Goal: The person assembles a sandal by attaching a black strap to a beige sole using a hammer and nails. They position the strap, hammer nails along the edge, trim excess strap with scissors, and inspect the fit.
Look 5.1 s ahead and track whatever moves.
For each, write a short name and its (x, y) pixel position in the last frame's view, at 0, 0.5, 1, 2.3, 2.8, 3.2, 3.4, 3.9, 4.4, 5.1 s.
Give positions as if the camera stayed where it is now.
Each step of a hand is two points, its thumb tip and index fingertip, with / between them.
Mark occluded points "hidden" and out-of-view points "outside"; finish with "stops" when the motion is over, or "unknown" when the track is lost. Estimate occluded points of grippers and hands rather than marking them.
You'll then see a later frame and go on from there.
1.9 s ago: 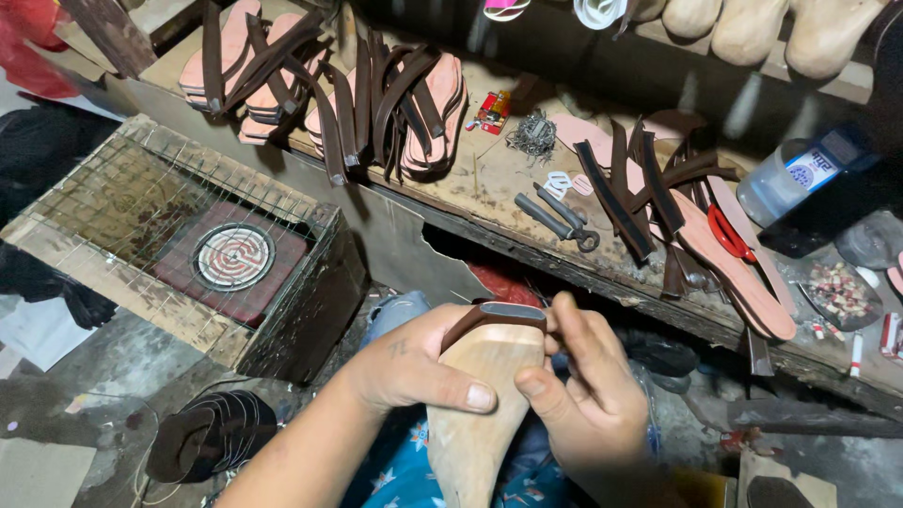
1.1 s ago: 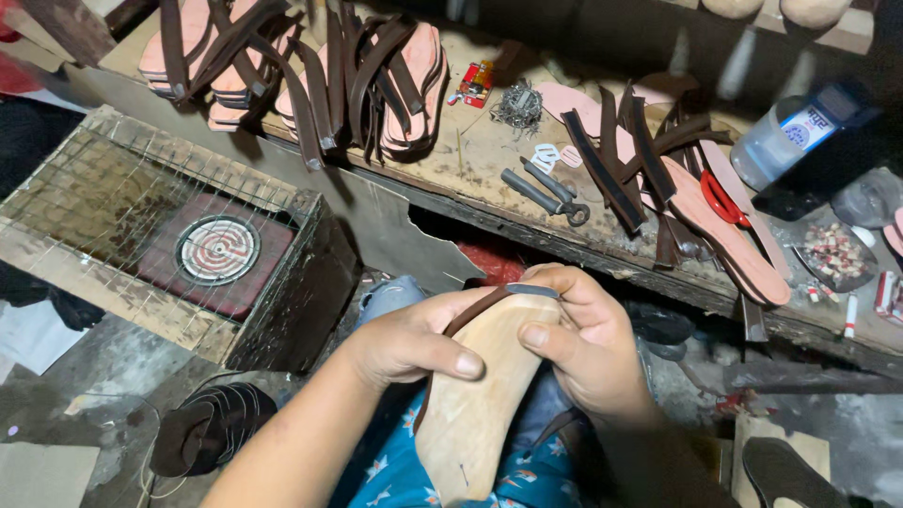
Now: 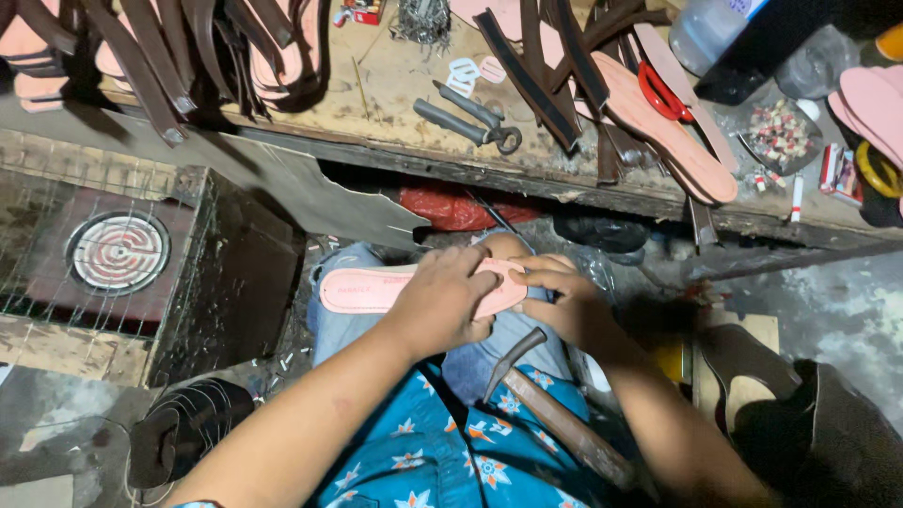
wooden shoe last with pink insole: (416, 288) (403, 283) (391, 269) (393, 243) (395, 255) (398, 274) (405, 283) (401, 289) (399, 285) (397, 269)
metal pincers with grey handles: (471, 120) (471, 120) (444, 83) hidden hidden (487, 101) stops
left hand: (485, 322)/(498, 281) (472, 317)/(485, 280) (459, 296)/(471, 263) (459, 269)/(469, 230) (463, 284)/(474, 243) (471, 309)/(483, 266) (477, 316)/(479, 271) (477, 324)/(477, 285) (477, 320)/(468, 283) (472, 295)/(467, 255)
right hand: (526, 307)/(516, 278) (504, 245)/(497, 225) (450, 111)/(452, 88) (410, 45)/(412, 40) (447, 53)/(458, 46) (507, 222)/(516, 208) (517, 255)/(511, 248) (507, 290)/(500, 284) (494, 286)/(495, 281) (484, 270)/(488, 267)

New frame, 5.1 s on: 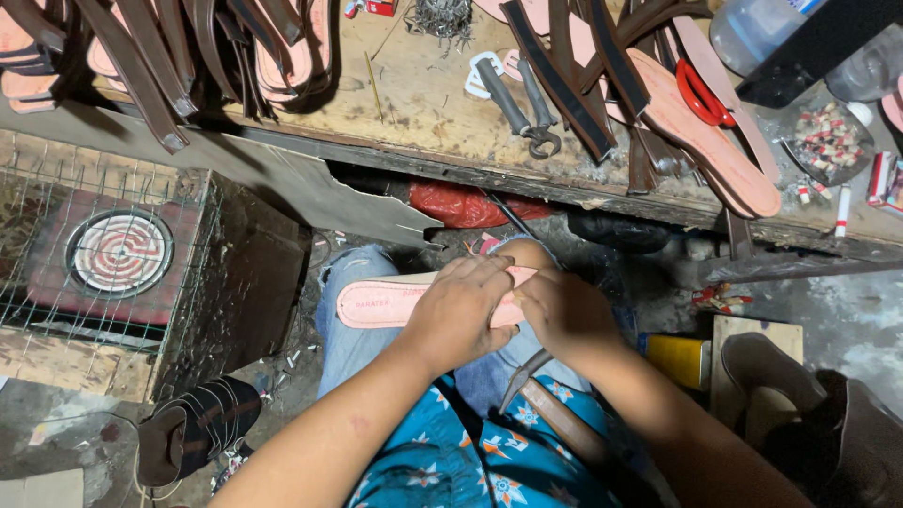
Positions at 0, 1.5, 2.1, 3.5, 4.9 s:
wooden shoe last with pink insole: (426, 301) (436, 310) (437, 309) (489, 351) (373, 295)
hammer with wooden handle: (562, 421) (581, 342) (601, 360) (592, 450) (451, 441)
left hand: (509, 332)/(505, 289) (515, 350)/(513, 310) (515, 348)/(506, 307) (497, 320)/(508, 269) (306, 251)/(341, 242)
right hand: (520, 300)/(523, 296) (583, 383)/(595, 371) (622, 401)/(617, 397) (592, 442)/(606, 426) (475, 465)/(465, 388)

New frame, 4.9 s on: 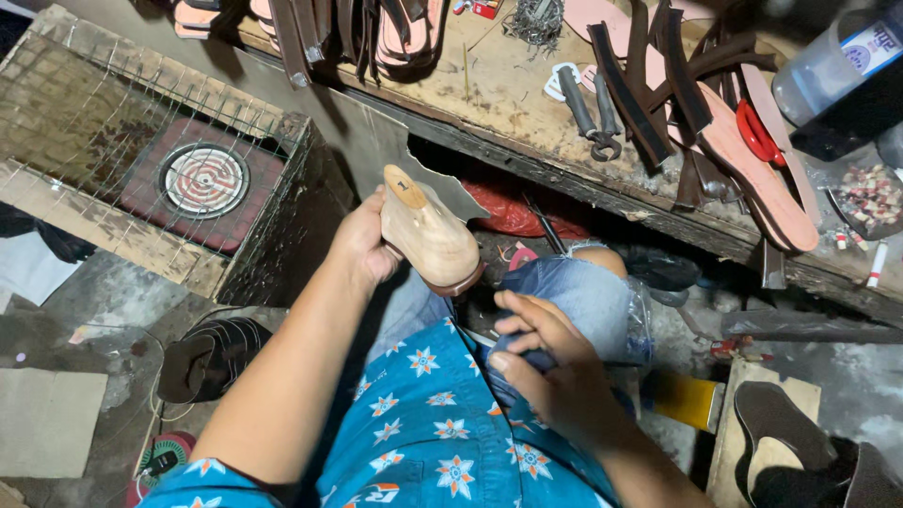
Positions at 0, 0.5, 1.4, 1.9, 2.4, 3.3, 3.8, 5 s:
wooden shoe last with pink insole: (429, 233) (452, 274) (457, 258) (413, 227) (433, 268) (407, 284) (441, 279) (419, 302)
left hand: (385, 181)/(414, 181) (422, 216)/(449, 218) (420, 236)/(441, 230) (335, 203)/(349, 200) (398, 240)/(400, 202) (396, 301)/(397, 190) (464, 320)/(447, 210) (440, 249)/(449, 227)
right hand: (501, 363)/(506, 296) (456, 338)/(493, 267) (493, 306)/(510, 266) (512, 293)/(512, 262) (475, 394)/(459, 292) (448, 375)/(458, 310) (456, 351)/(460, 279) (767, 195)/(795, 184)

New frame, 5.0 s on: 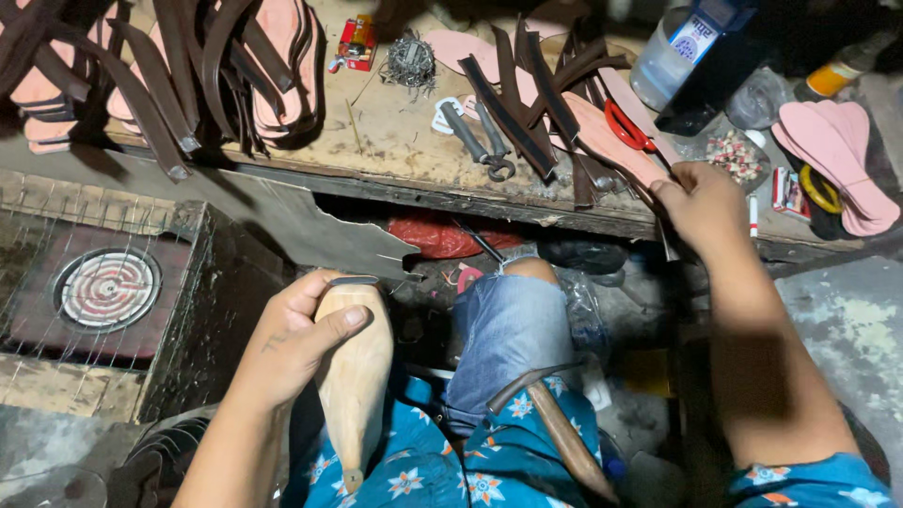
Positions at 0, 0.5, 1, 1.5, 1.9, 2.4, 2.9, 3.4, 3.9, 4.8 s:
wooden shoe last with pink insole: (353, 374) (363, 363) (366, 356) (366, 359) (357, 372) (371, 414) (359, 419) (361, 420) (370, 420) (367, 404)
red-handled scissors: (624, 124) (624, 124) (624, 112) (632, 111) (630, 187) (502, 337) (474, 348) (477, 353) (486, 347) (496, 332)
thin flat pink insole: (638, 116) (647, 99) (632, 85) (622, 84) (621, 133) stops
left hand: (361, 315)/(367, 289) (367, 309)/(373, 284) (377, 303)/(380, 279) (381, 299)/(384, 266) (375, 304)/(379, 276) (420, 360)/(421, 334) (407, 368)/(414, 341) (409, 374)/(412, 346) (414, 378)/(420, 344) (404, 365)/(410, 334)
right hand: (653, 182)/(673, 167) (660, 161)/(658, 163) (635, 119)/(643, 122) (637, 111)/(657, 133) (619, 231)/(606, 214) (514, 365)/(514, 338) (481, 402)/(493, 346) (484, 414)/(501, 357) (497, 398)/(505, 348) (499, 374)/(515, 335)

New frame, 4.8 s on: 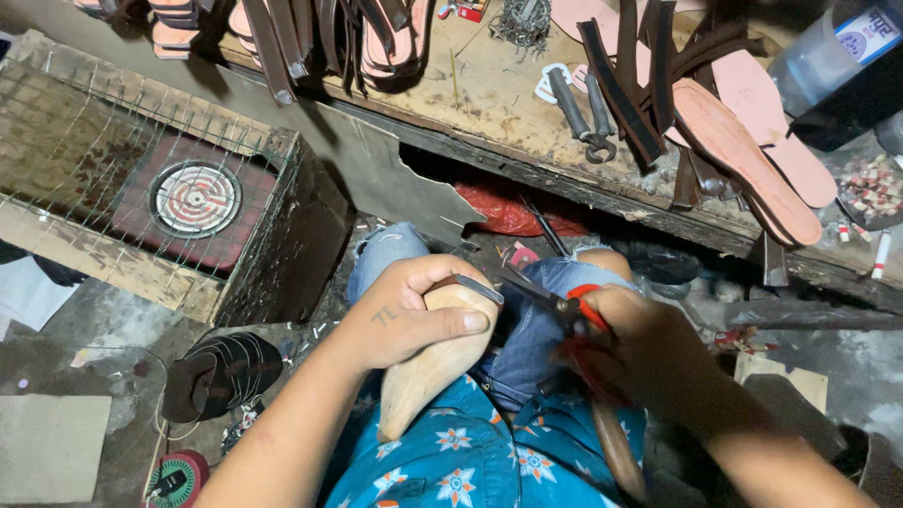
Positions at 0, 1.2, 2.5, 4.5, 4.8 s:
wooden shoe last with pink insole: (435, 356) (414, 334) (386, 312) (99, 347) (146, 254)
hammer with wooden handle: (614, 444) (614, 444) (614, 444) hidden (562, 150)
red-handled scissors: (571, 315) (479, 262) (749, 123) hidden hidden
left hand: (479, 326)/(487, 297) (377, 229)/(403, 197) (391, 269)/(386, 237) (55, 392)/(79, 389) (104, 293)/(122, 290)
right hand: (564, 357)/(587, 322) (470, 321)/(490, 252) (733, 138)/(781, 137) unknown

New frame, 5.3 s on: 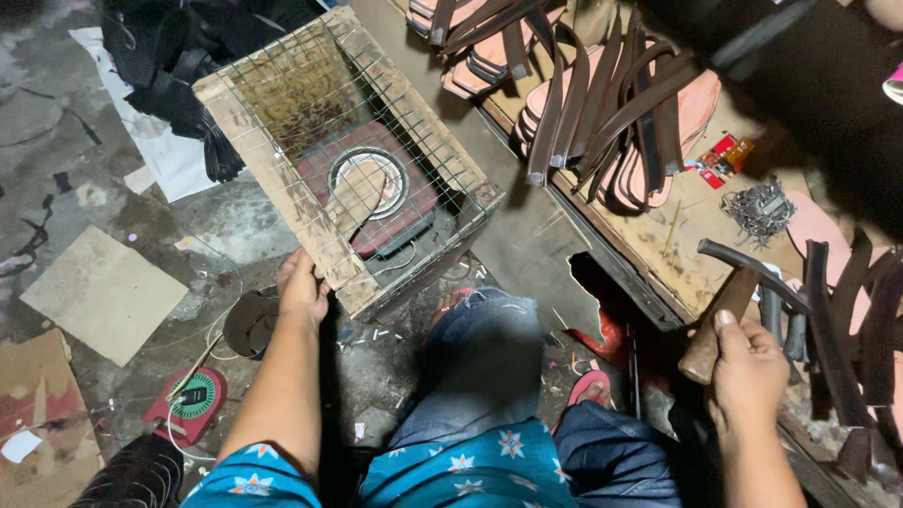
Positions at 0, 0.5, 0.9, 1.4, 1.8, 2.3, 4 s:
wooden shoe last with pink insole: (350, 207) (349, 209) (349, 209) (363, 179) (359, 194) (225, 299) hidden
left hand: (315, 228)/(324, 224) (305, 238)/(311, 236) (305, 238)/(315, 234) (319, 202)/(336, 194) (320, 219)/(326, 211) (190, 338)/(211, 318) unknown
right hand: (723, 317)/(716, 324) (728, 416)/(724, 402) (723, 468)/(726, 466) (697, 452)/(707, 439) (707, 459)/(712, 459) (709, 490)/(716, 489) outside

